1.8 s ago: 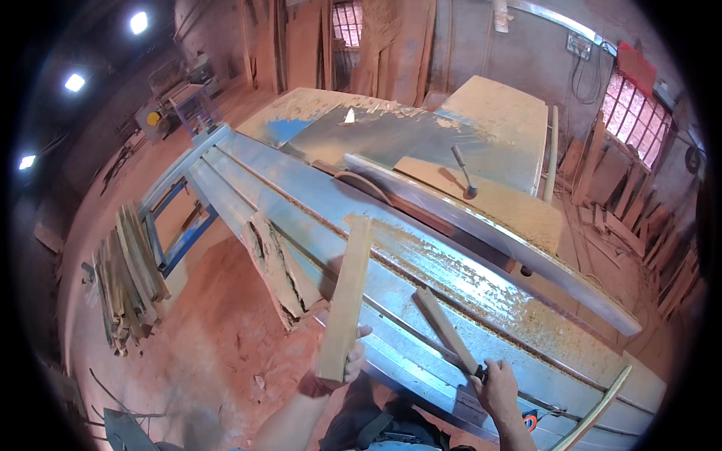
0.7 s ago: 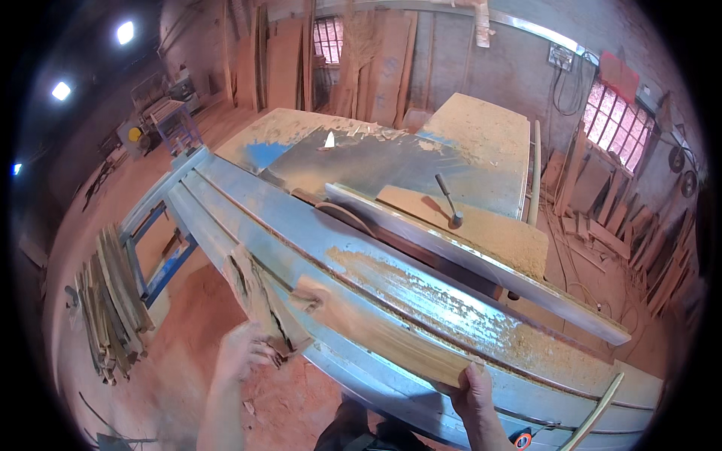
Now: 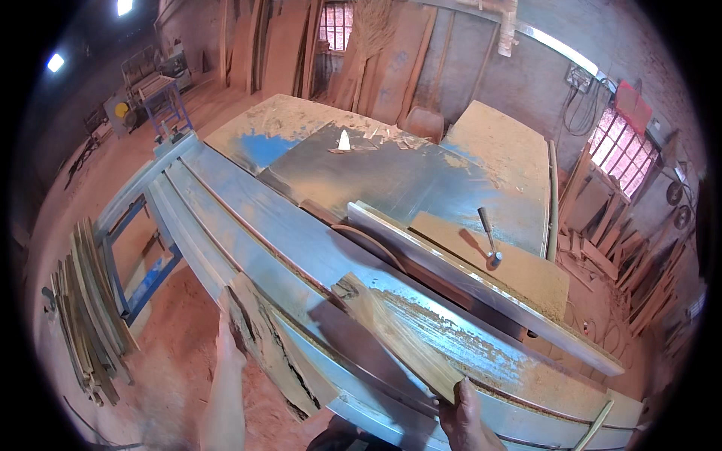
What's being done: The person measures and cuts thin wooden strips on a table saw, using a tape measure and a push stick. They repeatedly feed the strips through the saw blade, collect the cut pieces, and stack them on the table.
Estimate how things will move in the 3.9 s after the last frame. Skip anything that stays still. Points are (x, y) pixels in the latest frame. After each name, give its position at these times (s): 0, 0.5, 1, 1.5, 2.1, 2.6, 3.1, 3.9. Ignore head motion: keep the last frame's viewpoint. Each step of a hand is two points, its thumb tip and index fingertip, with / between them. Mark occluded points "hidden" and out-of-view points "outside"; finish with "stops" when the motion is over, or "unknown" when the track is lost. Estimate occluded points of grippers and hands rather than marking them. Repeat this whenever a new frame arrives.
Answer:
wooden board with a knot: (399, 338) (383, 343) (389, 341) (411, 344) (410, 376) (468, 390) (456, 388) (379, 376)
cracked bark-edged wood slab: (278, 347) (278, 347) (278, 347) (278, 347) (278, 347) (278, 347) (278, 347) (318, 386)
metal sliding saw table with crosscut fence: (347, 321) (344, 324) (344, 327) (353, 335) (370, 345) (406, 382) (326, 281) (326, 281)
left hand: (219, 308)/(237, 303) (209, 286)/(220, 293) (207, 290)/(220, 296) (215, 304)/(230, 308) (218, 309)/(234, 312) (246, 338)/(266, 344) (321, 439)/(330, 396) (322, 386)/(335, 351)
right hand: (463, 379)/(456, 382) (425, 392)/(443, 374) (451, 379)/(453, 371) (488, 376)/(470, 374) (450, 434)/(474, 406) (527, 421)/(534, 405) (521, 440)/(530, 422) (403, 450)/(422, 440)

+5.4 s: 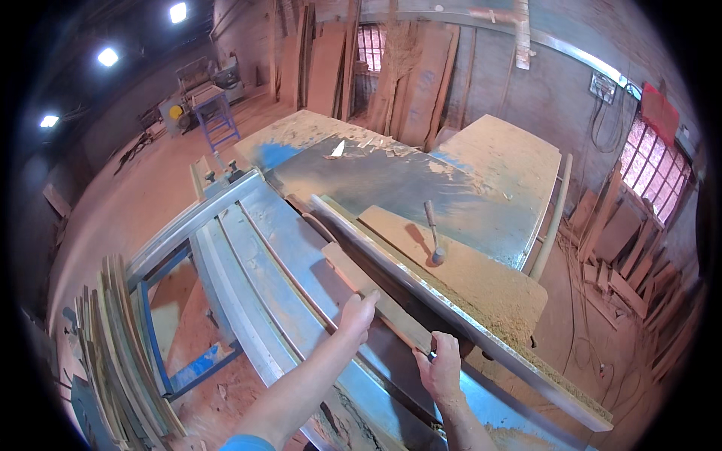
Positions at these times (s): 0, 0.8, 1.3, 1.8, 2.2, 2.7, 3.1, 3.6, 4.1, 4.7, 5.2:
wooden board with a knot: (379, 299) (374, 288) (369, 283) (361, 277) (352, 301) (371, 334) (385, 330) (414, 350) (431, 362) (420, 344) (407, 325)
metal sliding saw table with crosscut fence: (389, 395) (389, 395) (389, 395) (389, 395) (389, 395) (413, 413) (413, 419) (429, 438) outside outside outside
left hand: (377, 291)/(373, 298) (367, 283)/(371, 283) (364, 277)/(366, 280) (357, 270)/(360, 273) (337, 298)/(344, 294) (222, 351)/(218, 352) (225, 349)/(222, 350) (237, 379)/(235, 383) (280, 450)/(264, 433) outside outside
right hand: (415, 354)/(431, 337) (409, 341)/(424, 323) (403, 335)/(417, 317) (394, 328)/(408, 312) (383, 357)/(394, 342) (421, 377)/(418, 375) (435, 378)/(437, 370) (450, 405)/(481, 382) (467, 419)/(490, 409) (456, 400)/(479, 385) (439, 379)/(464, 366)

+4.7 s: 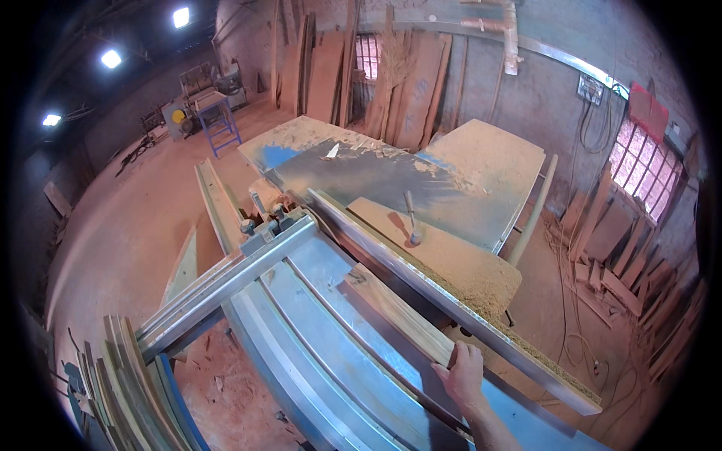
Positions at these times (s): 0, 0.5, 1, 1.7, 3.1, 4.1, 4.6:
wooden board with a knot: (399, 315) (389, 299) (379, 293) (385, 300) (385, 294) stops
metal sliding saw table with crosscut fence: (474, 434) (493, 429) (512, 396) stops
left hand: (302, 450)/(299, 437) (311, 440)/(305, 433) (317, 437)/(309, 436) (360, 281)/(356, 290) (365, 282)/(359, 289) (359, 280)/(356, 284) (359, 280)/(354, 284)
right hand: (434, 368)/(454, 353) (418, 348)/(440, 337) (406, 339)/(427, 322) (411, 348)/(420, 345) (418, 339)/(419, 343) stops

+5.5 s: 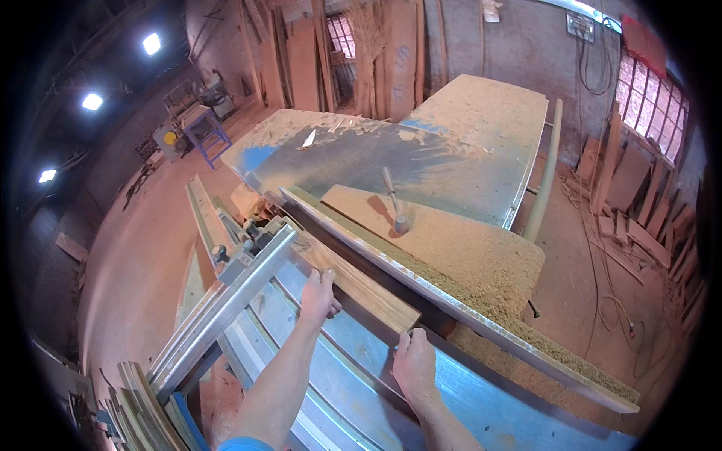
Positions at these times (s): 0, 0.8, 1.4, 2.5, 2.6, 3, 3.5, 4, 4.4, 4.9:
wooden board with a knot: (357, 284) (356, 282) (357, 282) (343, 271) (341, 270) (335, 266) (328, 259) (319, 255) (313, 250) (305, 242)
metal sliding saw table with crosscut fence: (496, 440) (496, 440) (496, 440) (479, 430) (480, 428) (474, 425) (469, 419) (460, 413) (456, 409) (446, 401)
left hand: (330, 271)/(322, 271) (325, 271)/(325, 275) (328, 270)/(326, 273) (319, 261)/(318, 267) (318, 261)/(317, 267) (313, 257)/(310, 260) (307, 251)/(305, 256) (298, 246)/(296, 248) (292, 240)/(293, 246) (285, 235)/(286, 240)
right hand: (401, 334)/(406, 343) (398, 330)/(404, 341) (400, 328)/(398, 346) (389, 316)/(388, 334) (387, 315)/(387, 333) (382, 310)/(381, 327) (372, 302)/(375, 320) (357, 294)/(363, 311) (353, 292)/(351, 306) (341, 278)/(342, 296)

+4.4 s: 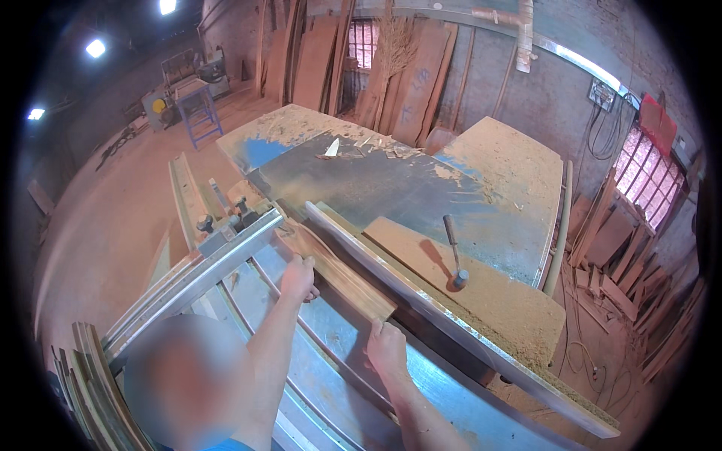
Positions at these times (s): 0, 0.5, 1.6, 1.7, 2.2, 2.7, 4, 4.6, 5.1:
wooden board with a knot: (334, 274) (325, 263) (302, 242) (299, 241) (264, 247) (275, 355) (351, 435) (350, 431) (347, 423)
wooden push stick: hidden hidden hidden hidden hidden hidden outside (561, 449) (537, 432)
metal sliding saw table with crosscut fence: (457, 434) (443, 426) (409, 413) (409, 412) (437, 415) stops
left hand: (310, 258)/(306, 262) (301, 250)/(298, 254) (282, 230)/(279, 235) (280, 230)/(278, 236) (272, 266)/(283, 268) (258, 374)/(279, 374) outside outside outside
right hand: (375, 324)/(370, 337) (364, 308)/(360, 325) (339, 285)/(333, 303) (336, 285)/(331, 301) (287, 295)/(292, 311) outside unknown

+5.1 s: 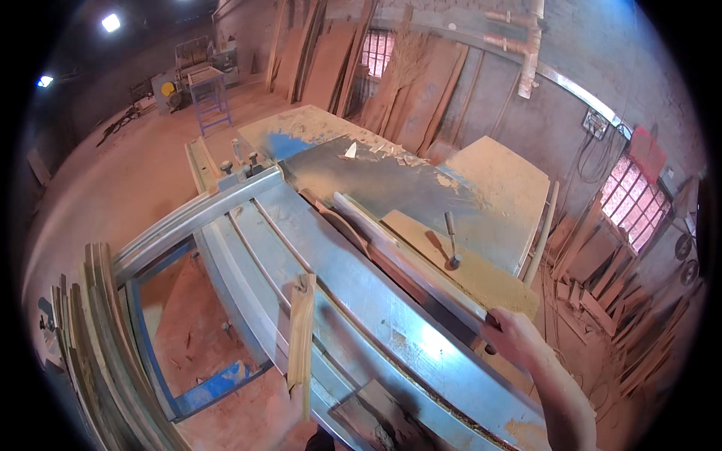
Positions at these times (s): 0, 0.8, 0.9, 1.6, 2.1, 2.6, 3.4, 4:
wooden board with a knot: (301, 344) (309, 342) (311, 341) (317, 341) (320, 344) (324, 346) (319, 342) (317, 352)
wooden push stick: (453, 295) (346, 186) (340, 185) (325, 185) (330, 187) (334, 191) (335, 200) (384, 233)
thin wooden offcut strip: (342, 228) (342, 228) (342, 228) (355, 234) (362, 235) (365, 235) (377, 245) (412, 280)
left hand: (296, 387)/(292, 381) (311, 392)/(298, 376) (313, 393)/(300, 378) (312, 397)/(299, 384) (319, 405)/(304, 387) (320, 408)/(306, 391) (313, 401)/(301, 388) (312, 397)/(304, 388)
right hand: (484, 326)/(490, 323) (374, 195)/(380, 197) (368, 194)/(373, 196) (358, 181)/(361, 183) (362, 183)/(362, 184) (359, 186)/(363, 187) (347, 191)/(351, 194) (401, 241)/(403, 238)

